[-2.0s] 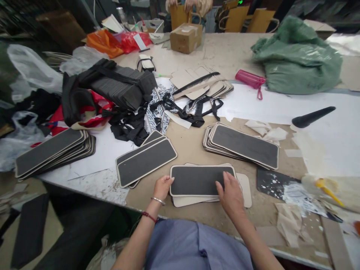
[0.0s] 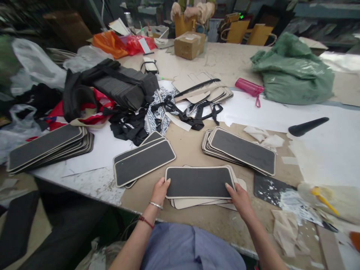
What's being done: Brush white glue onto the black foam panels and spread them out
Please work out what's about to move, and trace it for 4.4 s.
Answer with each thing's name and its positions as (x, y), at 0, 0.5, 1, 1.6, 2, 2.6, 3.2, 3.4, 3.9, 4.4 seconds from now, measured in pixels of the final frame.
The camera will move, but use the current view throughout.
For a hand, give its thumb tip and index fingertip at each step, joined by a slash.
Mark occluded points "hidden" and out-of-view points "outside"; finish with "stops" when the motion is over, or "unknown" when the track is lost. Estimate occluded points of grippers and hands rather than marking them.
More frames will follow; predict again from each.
black foam panel with beige border: (200, 183) (196, 183) (196, 185) (193, 188) (184, 201) (182, 212) (207, 231) (224, 243) (240, 256) (220, 230)
left hand: (172, 179)/(171, 183) (170, 180)/(170, 182) (168, 180)/(169, 182) (164, 184)/(162, 185) (191, 180)/(190, 182) (183, 181)/(184, 186) (208, 202)/(206, 198) (226, 210)/(224, 201) (240, 216)/(232, 217) (219, 196)/(213, 203)

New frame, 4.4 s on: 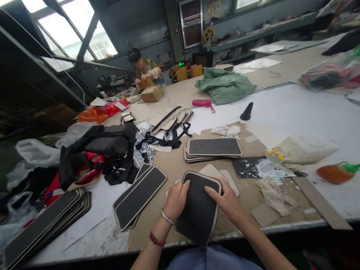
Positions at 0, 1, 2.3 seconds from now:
black foam panel with beige border: (199, 208) (180, 212) (184, 202)
left hand: (189, 183)/(190, 191) (154, 210)/(160, 209) (164, 207)/(165, 206)
right hand: (206, 186)/(207, 179) (202, 193)/(208, 197) (185, 204)/(181, 188)

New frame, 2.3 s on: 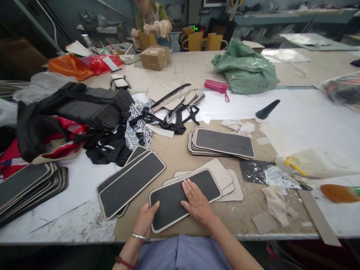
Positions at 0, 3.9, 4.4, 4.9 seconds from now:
right hand: (184, 201)/(183, 183) outside outside outside

